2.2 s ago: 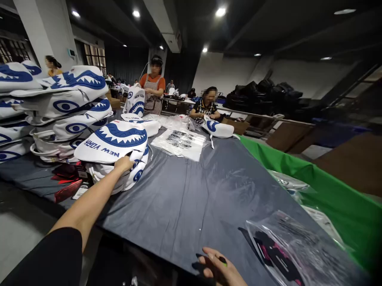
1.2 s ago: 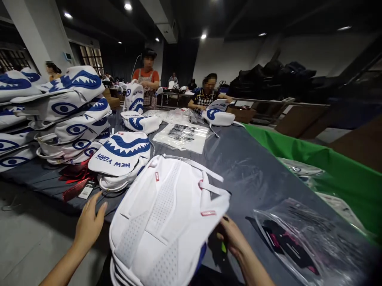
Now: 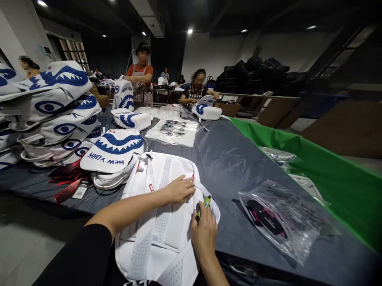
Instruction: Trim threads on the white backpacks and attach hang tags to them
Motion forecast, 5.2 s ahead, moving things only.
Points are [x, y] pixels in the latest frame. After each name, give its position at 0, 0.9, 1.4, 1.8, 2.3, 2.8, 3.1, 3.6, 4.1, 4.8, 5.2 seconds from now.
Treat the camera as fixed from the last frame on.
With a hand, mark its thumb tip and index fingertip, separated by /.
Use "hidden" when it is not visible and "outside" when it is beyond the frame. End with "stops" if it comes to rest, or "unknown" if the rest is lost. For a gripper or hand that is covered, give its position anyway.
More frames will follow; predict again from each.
white shark-print backpack: [160, 218] [152, 204] [152, 198] [149, 195] [147, 191] [148, 193] [146, 193] [147, 196] [147, 200] [138, 191] [162, 234]
green and black thread trimmer: [203, 207] [192, 211] [198, 212] [192, 201] [188, 197] [186, 195] [185, 197] [186, 197] [181, 197] [205, 219] [171, 211]
left hand: [191, 200]/[191, 195] [172, 186]/[165, 180] [169, 197]/[167, 191] [170, 195]/[166, 197] [170, 195]/[167, 198] [169, 196]/[166, 198] [169, 195]/[166, 197] [169, 194]/[166, 197] [170, 196]/[165, 196] [171, 196]/[156, 191] [163, 200]/[160, 201]
right hand: [195, 211]/[198, 202] [185, 214]/[187, 205] [188, 210]/[191, 204] [179, 195]/[181, 198] [176, 194]/[177, 198] [175, 192]/[176, 198] [175, 195]/[176, 197] [175, 195]/[176, 197] [175, 195]/[175, 197] [191, 208]/[190, 201] [167, 204]/[160, 195]

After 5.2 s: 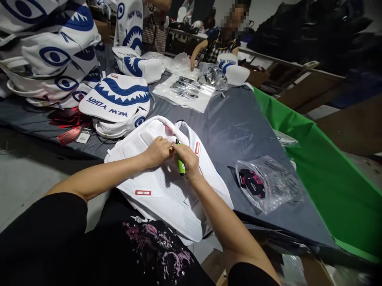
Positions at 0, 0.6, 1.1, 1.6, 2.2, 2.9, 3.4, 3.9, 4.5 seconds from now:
white shark-print backpack: [167, 179] [164, 172] [162, 174] [162, 172] [163, 169] [161, 167] [163, 168] [163, 165] [162, 153]
green and black thread trimmer: [180, 161] [174, 168] [178, 157] [175, 152] [179, 152] [180, 153] [173, 148] [168, 148] [146, 153]
left hand: [171, 153]/[166, 154] [164, 148]/[184, 123] [166, 145]/[180, 127] [167, 146]/[178, 128] [168, 145]/[179, 128] [167, 142]/[178, 128] [166, 140]/[177, 128] [159, 144]/[175, 128] [130, 146]/[147, 123]
right hand: [176, 156]/[172, 146] [166, 165]/[165, 155] [170, 156]/[168, 151] [170, 152]/[166, 152] [174, 153]/[169, 152] [176, 153]/[170, 151] [169, 149]/[166, 147] [165, 145]/[162, 146] [144, 155]/[139, 156]

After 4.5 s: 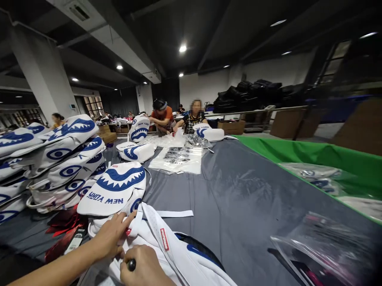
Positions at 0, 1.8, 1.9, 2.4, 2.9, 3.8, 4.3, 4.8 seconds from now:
white shark-print backpack: [155, 254] [157, 255] [162, 263] outside outside outside outside outside
green and black thread trimmer: [131, 264] [140, 278] [142, 277] [148, 255] [142, 262] [143, 260] [141, 255] [138, 258]
left hand: [115, 252]/[134, 212] [120, 253]/[135, 215] [117, 255]/[128, 214] [129, 248]/[138, 212] [127, 246]/[136, 214] [127, 242]/[137, 213] stops
right hand: [127, 268]/[122, 272] [139, 275]/[133, 275] [136, 276]/[132, 275] [141, 263]/[136, 263] [136, 263]/[133, 259] [138, 258]/[135, 252] [135, 256]/[132, 250] [132, 259]/[128, 255]

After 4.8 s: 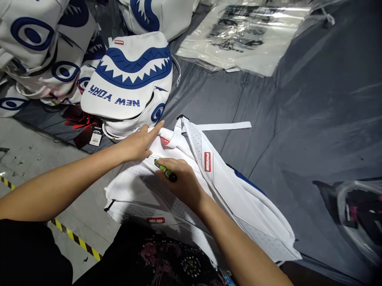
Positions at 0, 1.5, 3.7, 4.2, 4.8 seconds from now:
white shark-print backpack: [188, 195] [193, 195] [182, 190] [177, 192] [182, 198]
green and black thread trimmer: [166, 171] [158, 162] outside outside [193, 143]
black hang tag: hidden hidden [363, 214] outside [171, 141]
left hand: [149, 152]/[162, 123] [146, 151]/[160, 122] [151, 148]/[162, 122] [154, 152]/[164, 121] [150, 154]/[141, 128]
right hand: [159, 171]/[154, 166] [154, 164]/[148, 160] [379, 215]/[374, 221] outside/[372, 207] [182, 139]/[177, 137]

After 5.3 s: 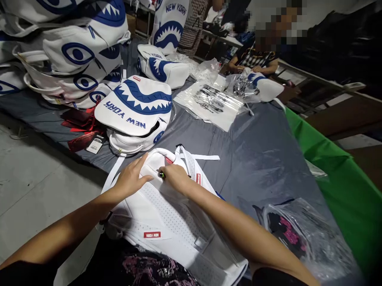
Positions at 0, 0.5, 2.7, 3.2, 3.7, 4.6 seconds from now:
white shark-print backpack: [170, 218] [160, 203] [258, 114] stops
white shark-print backpack: [136, 111] [136, 111] [138, 110] [164, 143] [194, 182] [187, 194]
green and black thread trimmer: [162, 175] [150, 166] hidden hidden [198, 195] [234, 224]
left hand: [148, 176]/[146, 155] [146, 173]/[144, 153] [160, 127]/[156, 129] unknown
right hand: [163, 176]/[159, 175] [153, 170]/[144, 165] unknown

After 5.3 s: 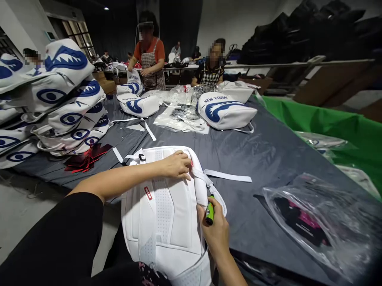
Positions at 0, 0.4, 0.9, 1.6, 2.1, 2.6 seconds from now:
white shark-print backpack: [166, 211] [164, 211] [164, 198] [160, 189] stops
green and black thread trimmer: [209, 211] [210, 216] [228, 219] [203, 195] [198, 189] [199, 189]
left hand: [192, 182]/[183, 175] [183, 169]/[175, 164] [181, 192]/[180, 185] [181, 189]/[178, 193] stops
right hand: [201, 206]/[208, 199] [199, 209]/[206, 201] [213, 209]/[219, 200] [189, 189]/[192, 192] [186, 186]/[189, 191] [187, 186]/[189, 191]

